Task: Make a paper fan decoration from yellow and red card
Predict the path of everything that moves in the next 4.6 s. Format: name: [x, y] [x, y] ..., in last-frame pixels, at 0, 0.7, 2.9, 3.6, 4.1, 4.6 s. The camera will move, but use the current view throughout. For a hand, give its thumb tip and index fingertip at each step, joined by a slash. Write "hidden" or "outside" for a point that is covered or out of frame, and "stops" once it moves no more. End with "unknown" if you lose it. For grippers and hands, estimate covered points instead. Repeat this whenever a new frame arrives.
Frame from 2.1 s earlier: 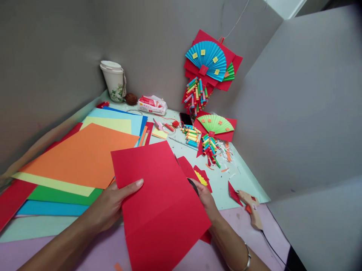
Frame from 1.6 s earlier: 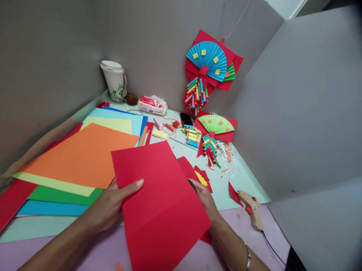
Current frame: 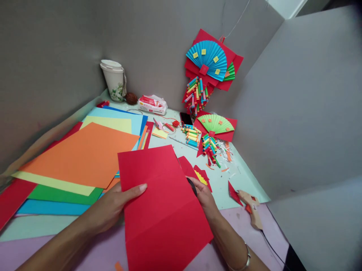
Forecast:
large red card sheet: [162, 206] [163, 208] [164, 217] [136, 163] [109, 149] [110, 150]
black-handled scissors: [191, 184] [191, 184] [190, 177] [195, 174] [196, 183] [199, 229]
left hand: [149, 183]/[154, 174] [149, 186]/[157, 177] [152, 195]/[160, 188] [128, 165]/[132, 156] [98, 152]/[101, 139] [101, 153]/[103, 141]
right hand: [188, 183]/[182, 175] [188, 182]/[182, 176] [191, 180]/[185, 174] [201, 180]/[195, 170] [199, 190]/[194, 180] [205, 233]/[195, 228]

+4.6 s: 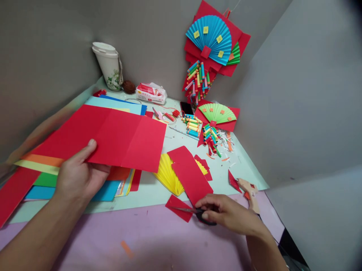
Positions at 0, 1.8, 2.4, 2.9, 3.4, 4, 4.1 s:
large red card sheet: [107, 139] hidden hidden [112, 199] [128, 190] [146, 179] [145, 181]
black-handled scissors: [198, 213] [194, 232] stops
yellow pleated paper fan: [171, 175] [174, 154] [174, 150] [173, 147] [218, 126] [170, 160] [169, 162]
wide red card offcut: [189, 175] [189, 175] [189, 175] [189, 175] [214, 164] [219, 163] [219, 163]
right hand: [203, 216]/[194, 212] [176, 170]/[178, 164] [173, 162]/[175, 161] [172, 156]/[172, 157] [227, 123]/[222, 128] [167, 172]/[166, 175] [159, 177]/[159, 177]

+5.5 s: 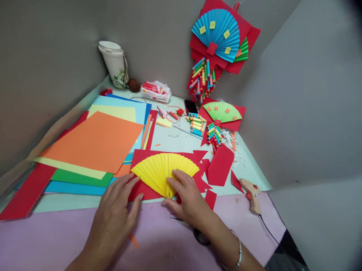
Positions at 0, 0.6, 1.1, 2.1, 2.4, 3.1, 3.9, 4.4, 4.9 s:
left hand: [141, 193]/[140, 178] [146, 190]/[144, 174] [147, 189]/[146, 172] [155, 209]/[159, 199] [165, 218]/[168, 215] [162, 201]/[170, 202] [161, 201]/[168, 203] unknown
right hand: [165, 200]/[167, 179] [181, 185]/[184, 170] [173, 197]/[177, 176] [183, 185]/[184, 171] [189, 163]/[187, 157] [166, 159]/[170, 155] [165, 161]/[169, 156] [167, 159]/[172, 155] [171, 166]/[179, 155]

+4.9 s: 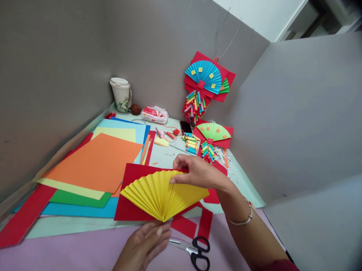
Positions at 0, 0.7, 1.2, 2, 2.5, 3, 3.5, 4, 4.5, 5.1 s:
large red card sheet: [158, 193] [162, 189] [167, 184] [170, 186] stops
yellow pleated paper fan: [165, 193] [169, 186] [170, 181] [170, 184] [172, 183] [177, 178] [156, 157] [167, 161] [183, 182] [186, 183]
beige hot glue gun: [243, 204] [243, 204] [243, 204] [243, 204] [243, 204] [243, 204] [247, 207] [249, 209] [258, 208] [255, 211]
left hand: [166, 227]/[166, 226] [170, 216]/[168, 219] [168, 204]/[165, 211] [159, 195]/[156, 187] [171, 206]/[170, 188] [162, 198]/[169, 186] [151, 174]/[151, 171] [166, 181]/[166, 177] [180, 200]/[180, 196] [183, 202]/[182, 198]
right hand: [170, 183]/[177, 172] [173, 172]/[176, 167] [172, 168]/[174, 164] [192, 191]/[193, 184] [194, 184]/[195, 176] [201, 182]/[199, 174] [248, 209]/[252, 207] [246, 222]/[253, 226] [255, 218]/[257, 222] [248, 223]/[247, 216]

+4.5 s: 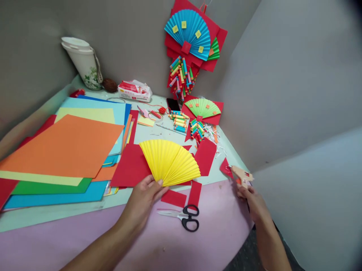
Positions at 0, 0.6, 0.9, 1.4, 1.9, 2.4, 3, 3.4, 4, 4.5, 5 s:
yellow pleated paper fan: [169, 161] [171, 161] [163, 156] [189, 181] stops
beige hot glue gun: [242, 176] [239, 179] [230, 179] [225, 183] stops
left hand: [165, 179]/[166, 174] [168, 180]/[168, 176] [162, 175]/[161, 172] [183, 198]/[182, 194] stops
right hand: [238, 185]/[239, 188] [231, 190]/[231, 184] [225, 191]/[223, 188] [221, 193]/[217, 183] [221, 189]/[220, 178] [221, 188]/[219, 180] [221, 189]/[217, 184] [220, 190]/[217, 182] [221, 191]/[218, 185] [221, 191]/[218, 187] [220, 192]/[217, 191]

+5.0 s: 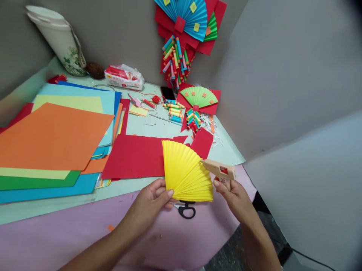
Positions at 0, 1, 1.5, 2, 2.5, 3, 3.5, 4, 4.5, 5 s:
yellow pleated paper fan: [184, 174] [184, 173] [178, 164] [182, 171] [179, 174] [173, 159] stops
beige hot glue gun: [221, 170] [221, 170] [231, 171] [224, 176] [226, 177] [210, 194] [206, 194] [206, 194] [208, 192] [209, 192]
left hand: [176, 189]/[178, 183] [177, 189]/[178, 182] [172, 183]/[174, 176] [187, 195]/[185, 186] [174, 182]/[177, 185] [171, 173]/[171, 176] [170, 173]/[172, 173] stops
right hand: [215, 181]/[212, 180] [214, 181]/[211, 179] [222, 182]/[216, 176] [218, 189]/[211, 180] [220, 190]/[211, 182] [206, 206]/[196, 190] [203, 206]/[193, 188] [203, 207]/[192, 188] [206, 206]/[198, 200] [205, 206]/[197, 198]

